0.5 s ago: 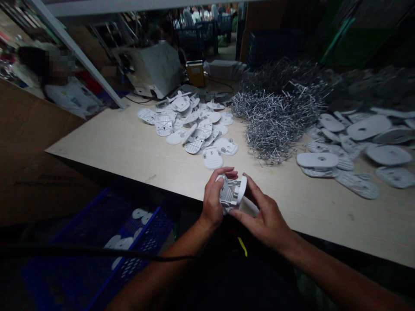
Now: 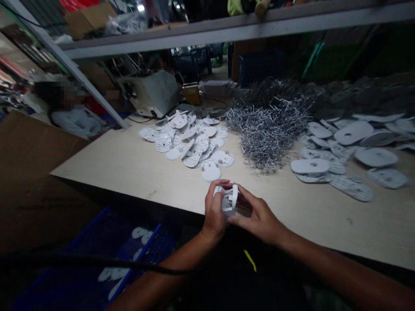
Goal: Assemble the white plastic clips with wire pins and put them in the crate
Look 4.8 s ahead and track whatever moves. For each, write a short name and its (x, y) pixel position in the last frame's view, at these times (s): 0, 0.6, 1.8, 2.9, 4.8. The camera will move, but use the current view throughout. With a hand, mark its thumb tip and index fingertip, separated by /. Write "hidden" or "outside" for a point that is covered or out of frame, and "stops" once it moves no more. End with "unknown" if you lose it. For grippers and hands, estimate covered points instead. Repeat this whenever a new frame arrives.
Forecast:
white ribbed plastic clip half: (224, 200) (237, 206) (225, 195) (231, 193) (231, 193)
white plastic clip half with hole: (234, 198) (250, 202) (227, 184) (230, 182) (230, 182)
bent wire pin: hidden hidden hidden (293, 161) (260, 200)
left hand: (222, 190)/(227, 183) (230, 166)/(235, 167) (221, 186)/(221, 176) (212, 195)/(208, 179) (209, 206)/(212, 191)
right hand: (228, 220)/(230, 184) (256, 214)/(243, 187) (276, 172)/(275, 162) (290, 166)/(295, 162) (273, 203)/(266, 201)

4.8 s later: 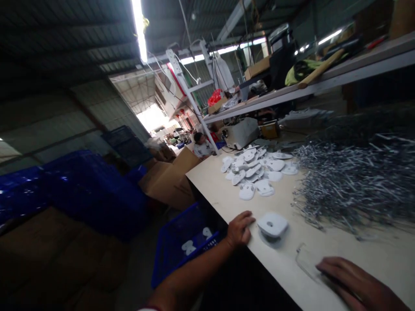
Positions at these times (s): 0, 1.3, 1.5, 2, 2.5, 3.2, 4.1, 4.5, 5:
white ribbed plastic clip half: (271, 235) (271, 235) (271, 235) (271, 235) (271, 235) (271, 235) (270, 243) (276, 243) (282, 244)
white plastic clip half with hole: (273, 224) (273, 224) (273, 224) (273, 224) (273, 224) (273, 224) (274, 232) (279, 233) (284, 235)
bent wire pin: (307, 263) (310, 254) (303, 257) (267, 246) (266, 243) (266, 241) (270, 249) (275, 248) hidden
left hand: (247, 233)/(254, 221) (259, 241)/(264, 236) (255, 246)/(260, 239) (259, 246)/(262, 249) (260, 242)/(261, 245) (262, 240)/(265, 229) (263, 244)/(272, 224) (266, 240)/(274, 231) (272, 241)/(275, 233)
right hand: (333, 285)/(315, 269) (313, 253)/(323, 263) (301, 253)/(314, 265) (265, 244)/(274, 253) (265, 241)/(276, 243) (267, 239)/(279, 243) (273, 251)/(283, 254) (280, 249)/(297, 246) (292, 250)/(292, 238)

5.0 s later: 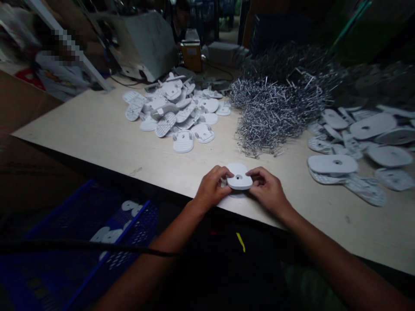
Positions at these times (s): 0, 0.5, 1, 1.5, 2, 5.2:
white ribbed plastic clip half: (238, 185) (224, 198) (92, 203) hidden hidden hidden
white plastic clip half with hole: (239, 176) (223, 182) (92, 194) hidden hidden hidden
white ribbed plastic clip half: (203, 132) (203, 132) (203, 132) (203, 132) (195, 138) (197, 179)
left hand: (228, 187)/(232, 178) (213, 196)/(214, 182) (100, 212)/(87, 210) (125, 207)/(125, 201) (142, 215)/(152, 204) (194, 162)/(206, 155)
right hand: (247, 186)/(245, 176) (244, 189)/(247, 175) (244, 174)/(245, 169) (219, 155)/(217, 147) (191, 147)/(192, 134) unknown

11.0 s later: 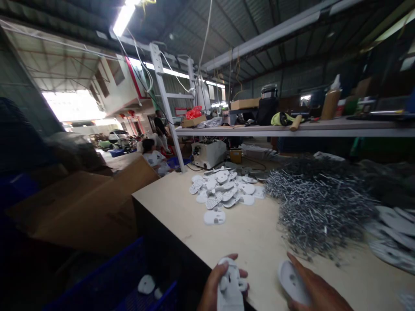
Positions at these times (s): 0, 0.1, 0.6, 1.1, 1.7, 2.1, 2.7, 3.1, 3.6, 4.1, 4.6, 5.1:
white ribbed plastic clip half: (229, 286) (230, 287) (245, 286) (243, 282) (240, 281) (241, 283) (243, 284) (243, 280) (238, 272) (236, 264) (232, 255) (229, 242)
white plastic clip half with hole: hidden (293, 280) (278, 294) (261, 283) (262, 286) (265, 289) (267, 287) (269, 284) (260, 276) (251, 264) (243, 253) (236, 242)
left hand: (225, 263)/(235, 259) (228, 258)/(236, 255) (242, 254)/(247, 248) (242, 262)/(244, 249) (228, 255)/(242, 250) (227, 258)/(242, 252) (229, 260)/(243, 253) (228, 257)/(244, 250) (224, 253)/(238, 245) (226, 245)/(237, 241) (227, 235)/(230, 227) unknown

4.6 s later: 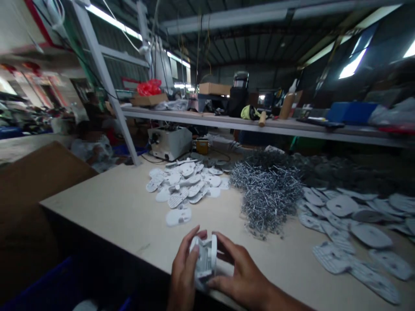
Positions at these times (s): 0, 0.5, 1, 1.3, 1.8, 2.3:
white ribbed plastic clip half: (201, 261) (196, 243) (203, 255) (214, 250) stops
white plastic clip half with hole: (213, 257) (204, 241) (203, 238) (212, 236) stops
bent wire pin: hidden hidden hidden hidden (287, 232) (295, 241)
right hand: (211, 284)/(211, 234) (212, 259)/(201, 236) (227, 257)/(220, 242) (244, 255)/(237, 247) (286, 233)/(288, 231) (296, 231)/(298, 240)

